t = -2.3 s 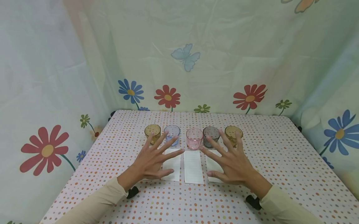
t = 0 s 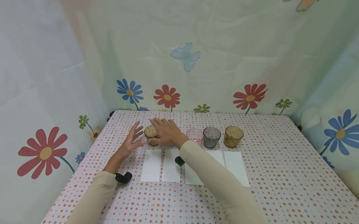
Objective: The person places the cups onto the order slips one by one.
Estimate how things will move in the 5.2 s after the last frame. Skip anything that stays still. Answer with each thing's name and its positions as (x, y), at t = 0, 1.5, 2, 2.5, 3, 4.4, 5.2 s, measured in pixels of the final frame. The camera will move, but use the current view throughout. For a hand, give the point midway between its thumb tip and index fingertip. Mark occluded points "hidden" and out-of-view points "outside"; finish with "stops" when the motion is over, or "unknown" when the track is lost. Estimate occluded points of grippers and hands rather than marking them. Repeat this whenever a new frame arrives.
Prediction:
amber glass cup: (152, 134) (151, 137) (151, 143) (151, 149) (150, 154) stops
left hand: (150, 131) (151, 136) (149, 140) (152, 146) (151, 149) (158, 148) (165, 151)
right hand: (157, 130) (157, 135) (157, 141) (157, 148) (157, 153) (166, 140) (174, 133)

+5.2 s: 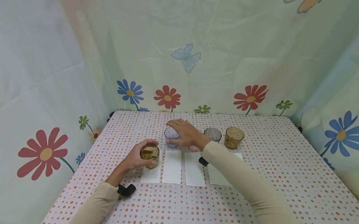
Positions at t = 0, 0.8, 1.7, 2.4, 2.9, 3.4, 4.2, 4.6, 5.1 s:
blue glass cup: (172, 137) (172, 137) (171, 140) (169, 154) (170, 158) stops
right hand: (174, 133) (177, 132) (175, 137) (174, 151) (175, 155) (175, 155) (187, 139) (193, 137) (198, 138)

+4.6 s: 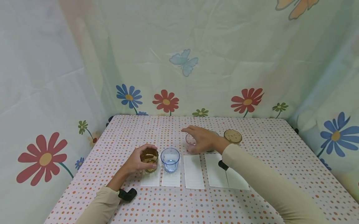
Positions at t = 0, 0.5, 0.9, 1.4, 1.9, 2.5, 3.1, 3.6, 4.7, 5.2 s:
pink glass cup: (193, 142) (193, 143) (192, 143) (191, 151) (192, 161) stops
right hand: (192, 139) (197, 141) (197, 141) (195, 150) (197, 159) (198, 162) (197, 152) (208, 139) (213, 137) (215, 142)

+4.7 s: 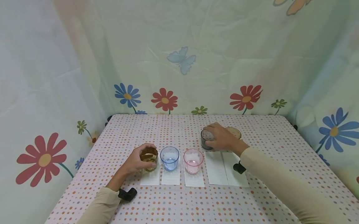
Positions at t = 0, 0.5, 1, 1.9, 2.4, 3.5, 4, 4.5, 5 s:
gray glass cup: (209, 139) (210, 144) (213, 150) (215, 158) stops
amber glass cup: (233, 136) (233, 136) (233, 136) (233, 136) (233, 136) (233, 136) (230, 137) (233, 143) (236, 152)
right hand: (212, 135) (214, 140) (217, 147) (218, 155) (213, 153) (230, 132) (234, 132) (236, 139) (238, 148)

